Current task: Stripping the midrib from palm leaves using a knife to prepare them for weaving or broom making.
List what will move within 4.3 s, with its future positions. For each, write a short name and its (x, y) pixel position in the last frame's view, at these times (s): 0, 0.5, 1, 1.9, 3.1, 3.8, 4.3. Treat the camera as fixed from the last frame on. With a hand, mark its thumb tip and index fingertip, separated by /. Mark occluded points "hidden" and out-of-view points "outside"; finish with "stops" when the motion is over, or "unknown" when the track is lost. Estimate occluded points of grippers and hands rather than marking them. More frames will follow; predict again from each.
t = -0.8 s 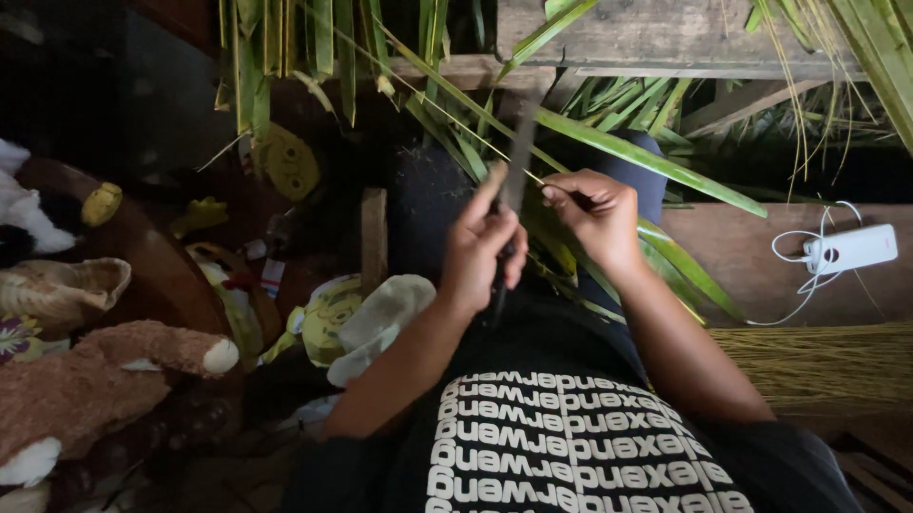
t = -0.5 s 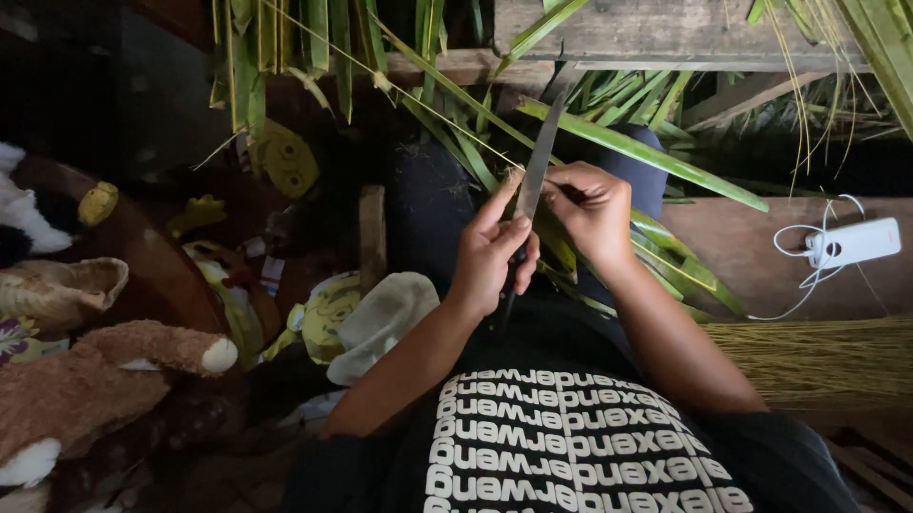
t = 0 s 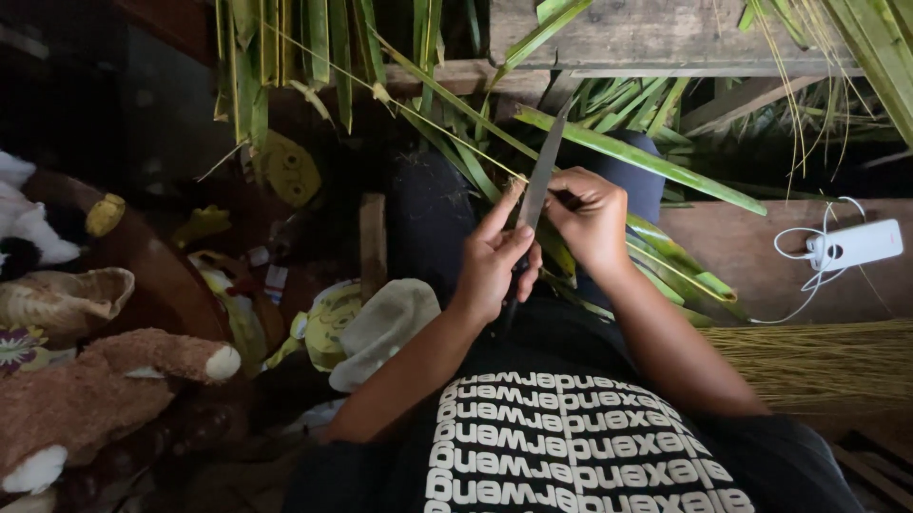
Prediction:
black-handled knife: (534, 202) (511, 198) (475, 179) (511, 187) (464, 165) (491, 188) (487, 183)
thin palm leaf midrib: (421, 117) (408, 120) (413, 132) (438, 130) (444, 142) (453, 120) (455, 139)
left hand: (527, 229)/(512, 181) (506, 213)/(494, 169) (479, 199)/(462, 159) (511, 213)/(493, 170) (466, 190)/(449, 152) (491, 211)/(466, 159) (483, 205)/(458, 156)
right hand: (543, 194)/(541, 190) (537, 199)/(536, 194) (538, 200)/(536, 197) (525, 191)/(525, 182) (515, 195)/(517, 190) (522, 180)/(524, 172) (526, 191)/(527, 186)

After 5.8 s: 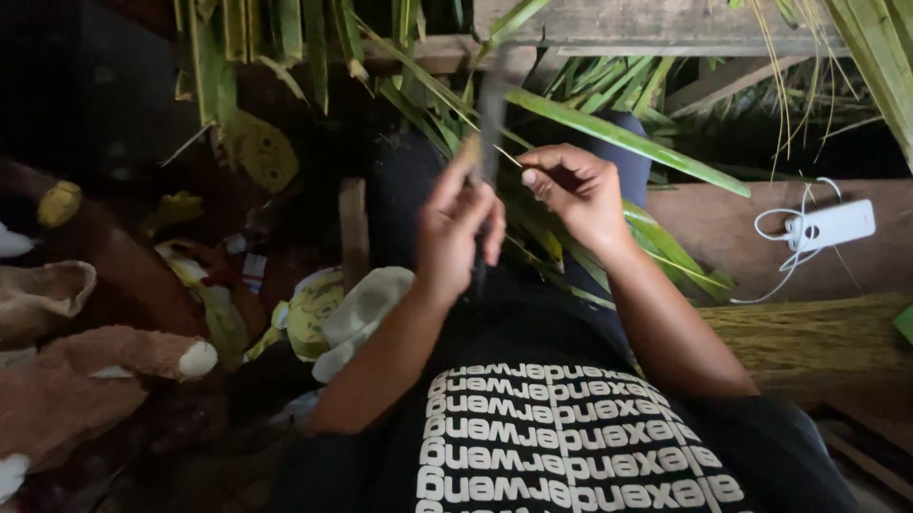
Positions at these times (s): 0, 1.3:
black-handled knife: (486, 160) (521, 184)
left hand: (481, 188)/(466, 139) (516, 214)/(508, 149)
right hand: (526, 177)/(526, 167) (546, 180)/(544, 172)

